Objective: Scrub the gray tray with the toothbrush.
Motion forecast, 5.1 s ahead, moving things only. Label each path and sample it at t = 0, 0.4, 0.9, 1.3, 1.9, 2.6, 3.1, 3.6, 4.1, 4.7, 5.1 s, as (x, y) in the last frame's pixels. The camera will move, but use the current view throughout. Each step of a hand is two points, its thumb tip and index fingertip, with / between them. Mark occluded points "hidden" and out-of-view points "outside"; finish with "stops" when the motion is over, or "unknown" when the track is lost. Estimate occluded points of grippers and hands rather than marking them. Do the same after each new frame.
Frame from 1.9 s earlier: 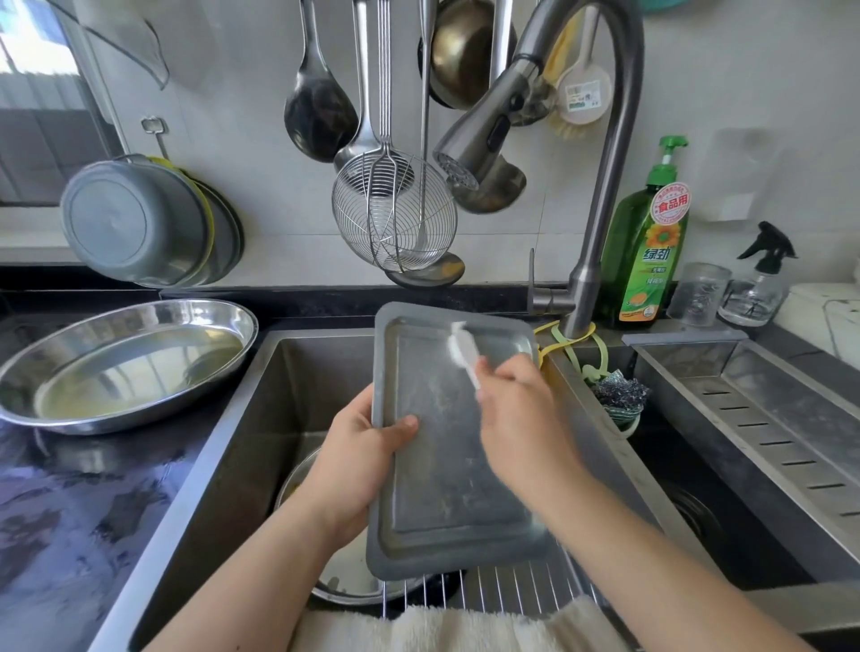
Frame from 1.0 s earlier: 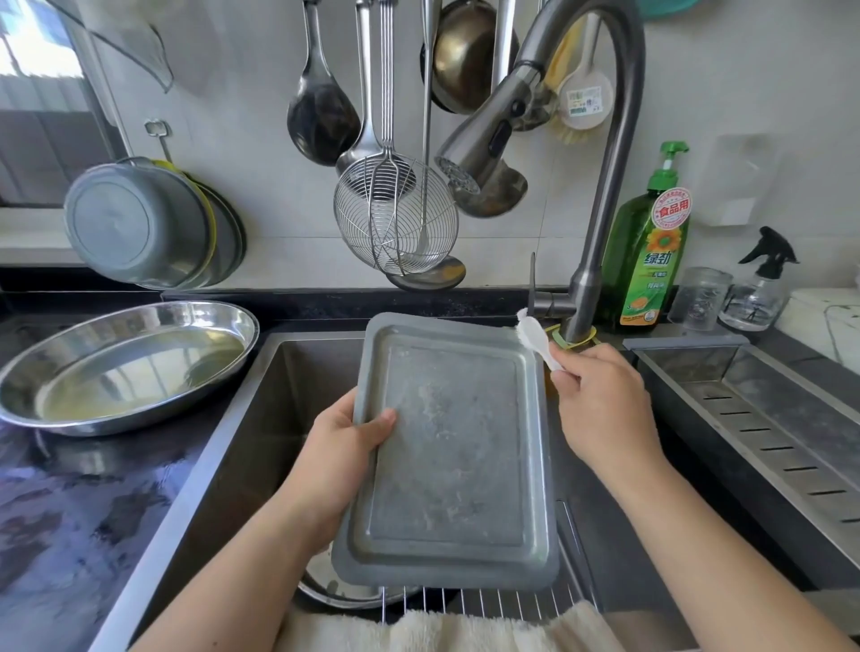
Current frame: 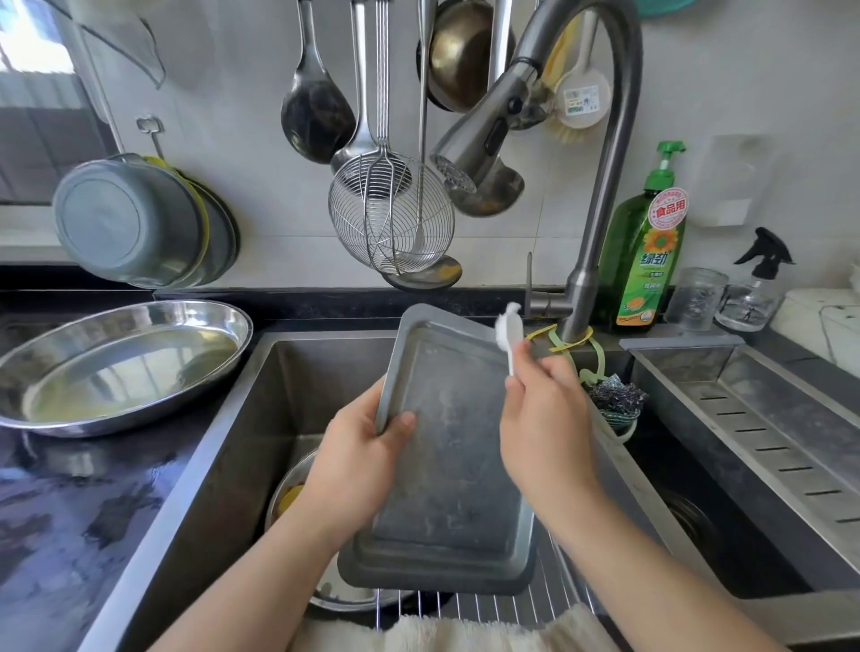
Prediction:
gray rectangular tray: (447, 450) (437, 436) (435, 437) (430, 432) (414, 433) (322, 480) (329, 503) (318, 511) stops
white toothbrush: (512, 352) (525, 363) (530, 361) (511, 367) (510, 384) (477, 418) (478, 431) (645, 343) (742, 216) (717, 207) (712, 207)
left hand: (407, 412)/(429, 384) (387, 402)/(410, 377) (392, 405)/(414, 372) (380, 403)/(399, 381) (361, 402)/(377, 384) (290, 441)/(301, 442) (302, 484)/(300, 483) (490, 335)/(508, 354) (672, 154)/(675, 137) (654, 152)/(671, 139) (657, 151)/(672, 139)
right hand: (517, 375)/(522, 330) (537, 380)/(541, 344) (538, 382)/(547, 343) (533, 389)/(522, 352) (534, 397)/(508, 365) (490, 423)/(473, 393) (487, 445)/(471, 415) (630, 323)/(612, 331) (721, 196)/(712, 203) (702, 186)/(687, 192) (696, 183)/(686, 192)

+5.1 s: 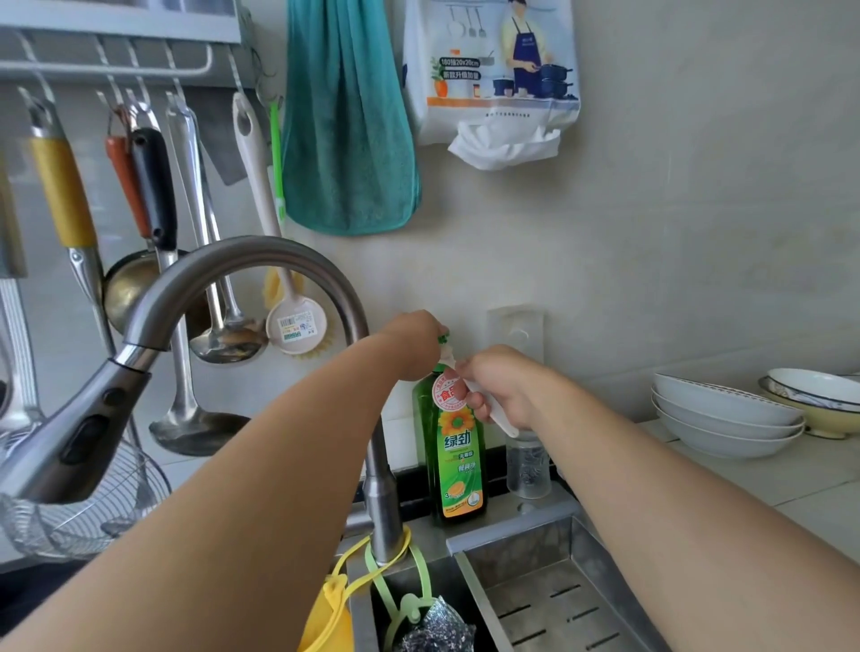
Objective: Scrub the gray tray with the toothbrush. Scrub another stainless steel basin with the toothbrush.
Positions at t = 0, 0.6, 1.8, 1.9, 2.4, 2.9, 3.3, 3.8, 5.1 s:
white toothbrush: (480, 393) (485, 459) outside outside outside (341, 532) (341, 537) (292, 528) outside
metal faucet lever: (322, 504) (322, 504) (322, 504) (322, 504) (322, 504) (318, 487) (320, 490) (301, 498) (304, 517)
left hand: (416, 344)/(438, 324) (376, 480)/(403, 439) outside outside outside outside outside outside outside
right hand: (459, 369)/(451, 380) (465, 424)/(444, 437) outside outside outside (309, 524)/(314, 534) (310, 535)/(322, 503) (305, 547)/(290, 514) outside

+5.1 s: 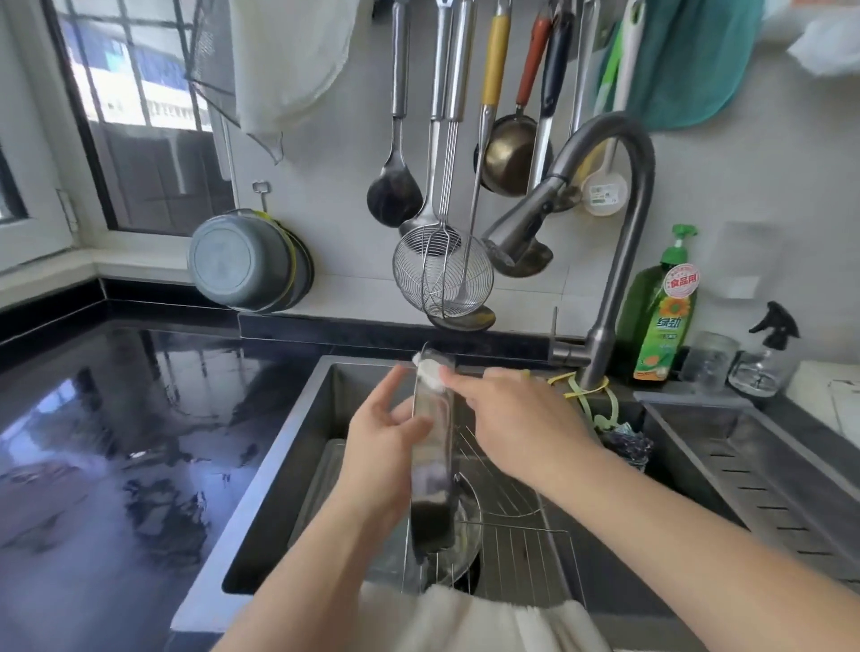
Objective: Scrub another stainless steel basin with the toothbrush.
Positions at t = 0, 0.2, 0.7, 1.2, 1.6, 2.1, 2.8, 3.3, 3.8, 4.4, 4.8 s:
white toothbrush: (441, 379) (401, 408) (378, 428) (431, 436) (442, 418) (450, 436) (492, 428) (427, 446) (428, 450) (470, 426) (451, 421)
shallow stainless steel basin: (433, 457) (415, 444) (369, 433) (390, 441) (384, 413) (408, 432) (404, 424) (402, 431) (401, 426) (396, 420) (395, 419)
left hand: (431, 421)/(403, 366) (415, 428)/(406, 379) (377, 451)/(375, 414) (372, 415)/(365, 414) (371, 401)/(371, 382) (381, 433)/(390, 429) (363, 427)/(379, 418) (383, 425)/(397, 416) (387, 421)/(411, 418) (389, 415)/(409, 409) (376, 398)/(410, 395)
right hand: (480, 393)/(433, 346) (438, 423)/(387, 382) (406, 447)/(371, 411) (440, 454)/(416, 423) (449, 439)/(430, 398) (472, 445)/(446, 408) (503, 440)/(486, 405) (440, 464)/(418, 422) (440, 470)/(421, 426) (481, 443)/(463, 403) (461, 444)/(448, 396)

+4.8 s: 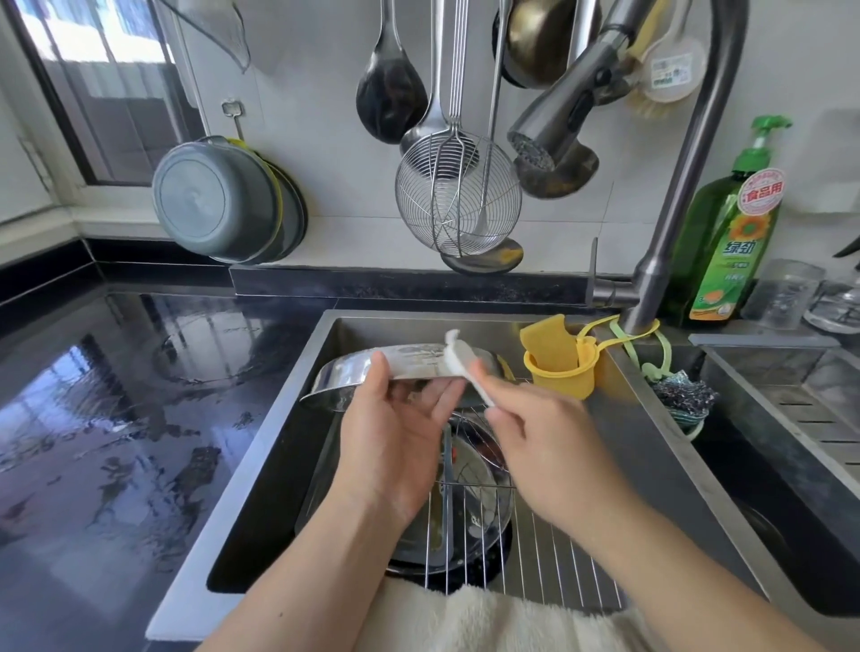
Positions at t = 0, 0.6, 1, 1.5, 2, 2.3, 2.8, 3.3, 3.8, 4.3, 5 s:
white toothbrush: (476, 378) (471, 395) (477, 413) (453, 404) (434, 374) (440, 403) (444, 405) (467, 403) (451, 400) (456, 421) (466, 375)
shallow stainless steel basin: (406, 378) (414, 414) (411, 408) (426, 392) (424, 398) (406, 409) (404, 412) (412, 412) (425, 401) (416, 404) (432, 401)
left hand: (381, 354)/(423, 349) (417, 376)/(421, 356) (428, 365)/(463, 386) (393, 351)/(451, 375) (386, 350)/(456, 379) (364, 349)/(445, 378) (360, 351)/(434, 380) (409, 382)/(429, 388) (429, 368)/(456, 387) (394, 354)/(433, 373) (403, 351)/(461, 385)
right hand: (489, 405)/(471, 347) (490, 420)/(461, 364) (495, 435)/(459, 388) (474, 424)/(439, 377) (460, 383)/(417, 335) (469, 407)/(421, 383) (466, 406)/(417, 384) (489, 412)/(453, 372) (477, 417)/(439, 379) (482, 434)/(438, 402) (496, 392)/(453, 350)

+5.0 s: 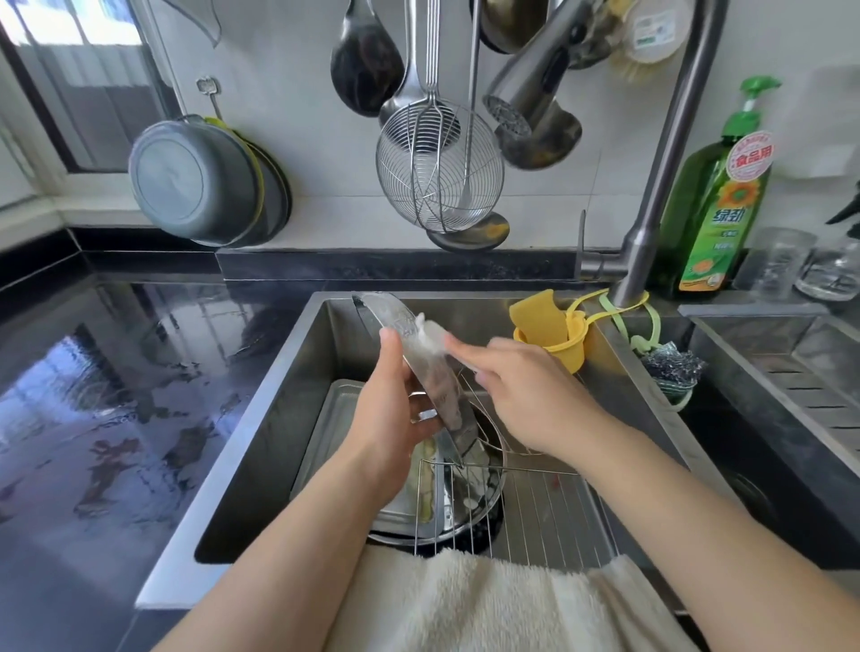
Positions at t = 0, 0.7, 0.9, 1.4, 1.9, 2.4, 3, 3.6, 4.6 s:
white toothbrush: (450, 350) (476, 413) (438, 382) (451, 408) (452, 369) (442, 390) (434, 392) (431, 378) (456, 414)
shallow stainless steel basin: (417, 376) (393, 379) (404, 384) (396, 381) (399, 384) (394, 378) (392, 384) (396, 375) (395, 375)
left hand: (385, 327)/(446, 360) (372, 326)/(416, 347) (386, 330)/(429, 355) (359, 333)/(398, 343) (380, 340)/(424, 359) (364, 334)/(400, 338) (357, 330)/(412, 348) (372, 325)/(433, 351) (346, 328)/(388, 332)
right hand: (481, 365)/(436, 324) (501, 412)/(450, 389) (461, 394)/(419, 351) (475, 412)/(428, 385) (481, 381)/(438, 340) (455, 412)/(422, 362) (453, 406)/(409, 365) (445, 399)/(404, 350) (479, 426)/(428, 391)

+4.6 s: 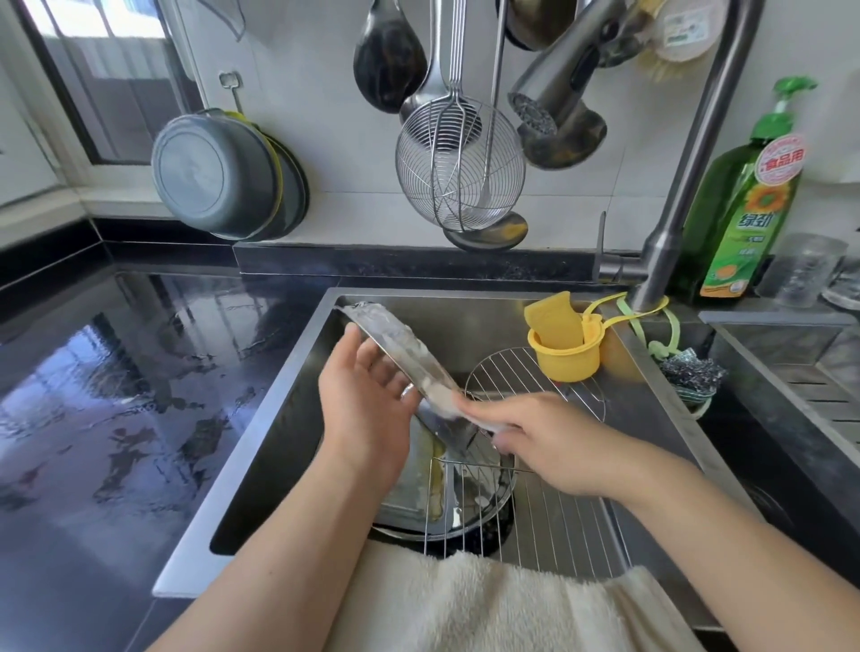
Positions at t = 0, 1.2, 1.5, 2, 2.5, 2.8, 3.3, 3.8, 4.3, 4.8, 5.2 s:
white toothbrush: (470, 415) (464, 402) (454, 394) (455, 393) (447, 367) (470, 404) (472, 394) (452, 378) (460, 390) (459, 371) (488, 423)
left hand: (363, 325)/(403, 330) (369, 324)/(418, 343) (361, 332)/(410, 339) (383, 325)/(437, 350) (392, 325)/(450, 345) (388, 326)/(429, 336) (385, 323)/(423, 334) (395, 332)/(445, 357) (425, 338)/(462, 367) (379, 324)/(433, 345) (366, 326)/(410, 339)
right hand: (492, 428)/(442, 391) (489, 409)/(449, 374) (475, 406)/(439, 364) (475, 413)/(435, 371) (464, 391)/(430, 337) (490, 408)/(449, 375) (491, 402)/(453, 363) (480, 386)/(436, 351) (480, 406)/(443, 359) (485, 387)/(449, 343) (511, 425)/(462, 402)

